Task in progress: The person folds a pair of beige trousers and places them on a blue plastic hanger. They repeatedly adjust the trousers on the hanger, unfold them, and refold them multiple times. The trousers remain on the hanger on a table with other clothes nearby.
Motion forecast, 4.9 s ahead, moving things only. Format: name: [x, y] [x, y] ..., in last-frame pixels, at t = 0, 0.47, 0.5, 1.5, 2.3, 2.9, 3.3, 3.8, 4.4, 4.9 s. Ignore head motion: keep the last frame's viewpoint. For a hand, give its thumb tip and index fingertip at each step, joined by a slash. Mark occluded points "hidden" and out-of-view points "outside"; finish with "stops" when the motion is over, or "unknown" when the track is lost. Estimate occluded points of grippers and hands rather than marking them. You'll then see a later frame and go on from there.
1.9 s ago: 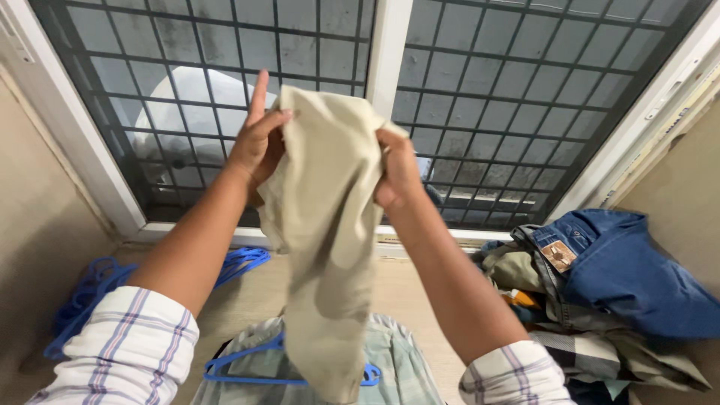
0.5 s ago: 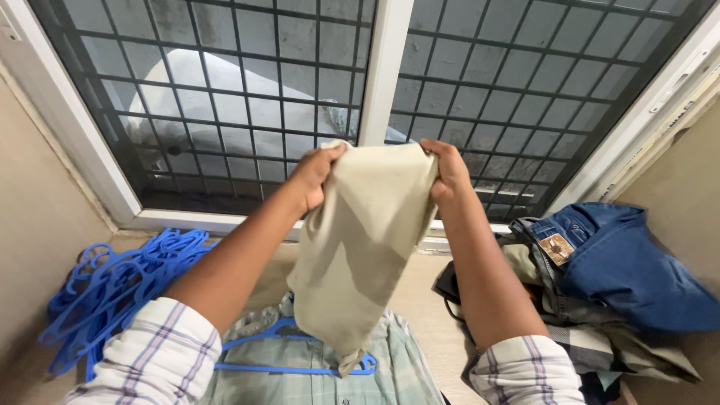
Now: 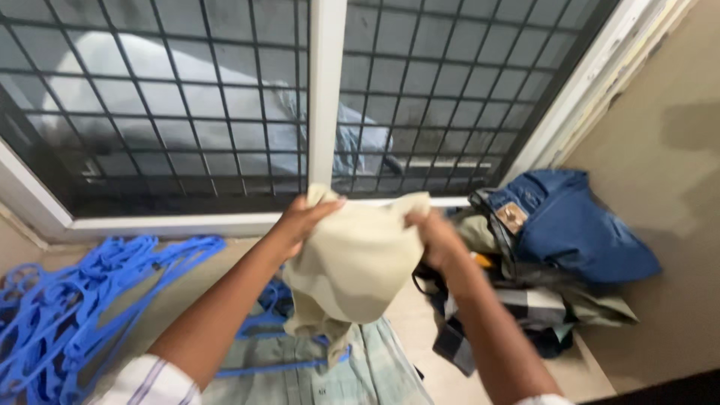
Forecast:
beige trousers: [354, 264] [314, 332] [315, 331] [279, 327] [277, 330] [301, 310] [313, 311] [286, 309] [311, 217] [287, 139]
left hand: [339, 206]/[339, 204] [244, 384]/[238, 352] [243, 378]/[235, 349] [229, 334]/[258, 312] [229, 271]/[238, 258] [168, 265]/[188, 253] [235, 320]/[230, 299] [280, 219]/[288, 184] [238, 178]/[244, 144] outside
right hand: [408, 219]/[401, 219] [380, 297]/[388, 313] [383, 290]/[391, 308] [316, 290]/[328, 231] [337, 296]/[332, 278] [408, 232]/[404, 223] [383, 239]/[371, 224] [326, 238]/[321, 232] [337, 91]/[338, 87] outside

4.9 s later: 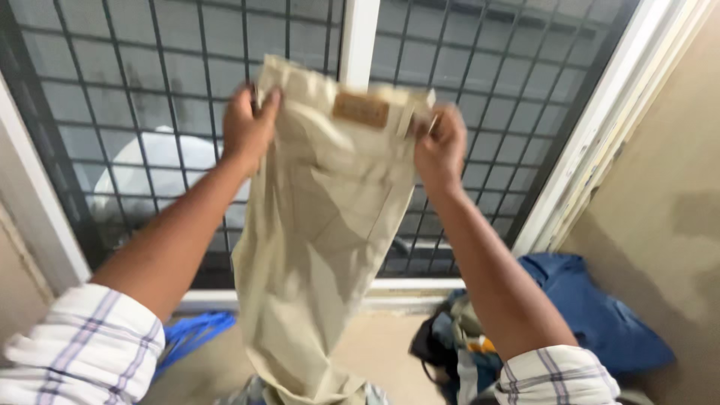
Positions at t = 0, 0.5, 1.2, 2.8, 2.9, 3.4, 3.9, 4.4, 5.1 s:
beige trousers: [321, 219] [341, 155] [347, 124] [277, 402] [281, 397] [279, 394] [287, 383] [334, 340] outside
left hand: [279, 94]/[271, 94] [299, 5]/[289, 17] outside [196, 375]/[203, 358] [246, 381]/[252, 367] outside/[323, 386] outside [301, 379]/[316, 366] [296, 394]/[309, 369]
right hand: [416, 120]/[420, 114] [436, 40]/[441, 27] outside [299, 390]/[304, 371] [362, 366]/[376, 371] [388, 347]/[387, 351] [395, 355]/[364, 350] [514, 262]/[486, 253] [405, 374]/[407, 348]

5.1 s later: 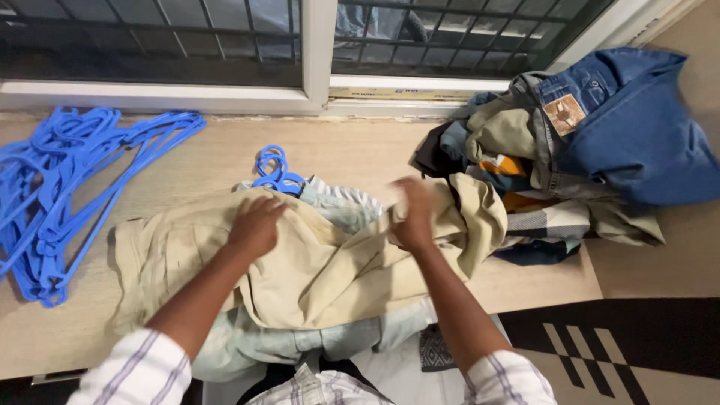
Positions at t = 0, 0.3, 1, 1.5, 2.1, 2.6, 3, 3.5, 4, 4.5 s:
beige trousers: [309, 261] [314, 270] [298, 267] [275, 259] [236, 245] [245, 244] [272, 236] [271, 235] [276, 241] [266, 238]
left hand: [277, 232]/[288, 208] [272, 247]/[272, 220] [179, 242]/[124, 242] [115, 241]/[106, 248] [201, 241]/[198, 220] [302, 270]/[302, 236] [284, 258]/[291, 245] [272, 257]/[278, 247] [276, 305]/[284, 289] [264, 226]/[271, 206]
right hand: [391, 214]/[397, 190] [367, 280]/[374, 240] [339, 258]/[348, 225] [299, 235]/[306, 221] [349, 236]/[352, 212] [455, 234]/[443, 225] [490, 234]/[482, 236] [482, 239]/[484, 242] [508, 287]/[516, 295] [427, 259]/[447, 220]

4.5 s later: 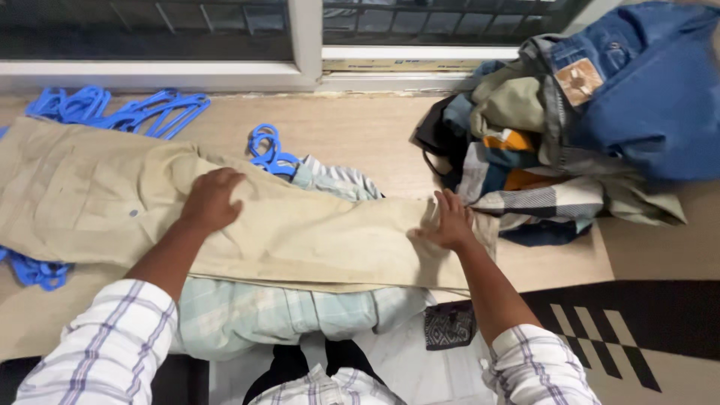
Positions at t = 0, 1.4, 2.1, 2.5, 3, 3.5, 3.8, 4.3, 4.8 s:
beige trousers: [242, 219] [195, 223] [206, 208] [190, 182] [275, 139] [293, 71] [242, 35] [234, 60] [121, 121]
left hand: [239, 206]/[245, 184] [172, 269]/[173, 270] [195, 245]/[201, 233] [117, 199]/[108, 157] [189, 17]/outside outside outside outside unknown
right hand: [416, 233]/[437, 191] [200, 190]/[225, 177] [209, 149]/[201, 115] [227, 35]/[224, 6] outside outside outside outside unknown

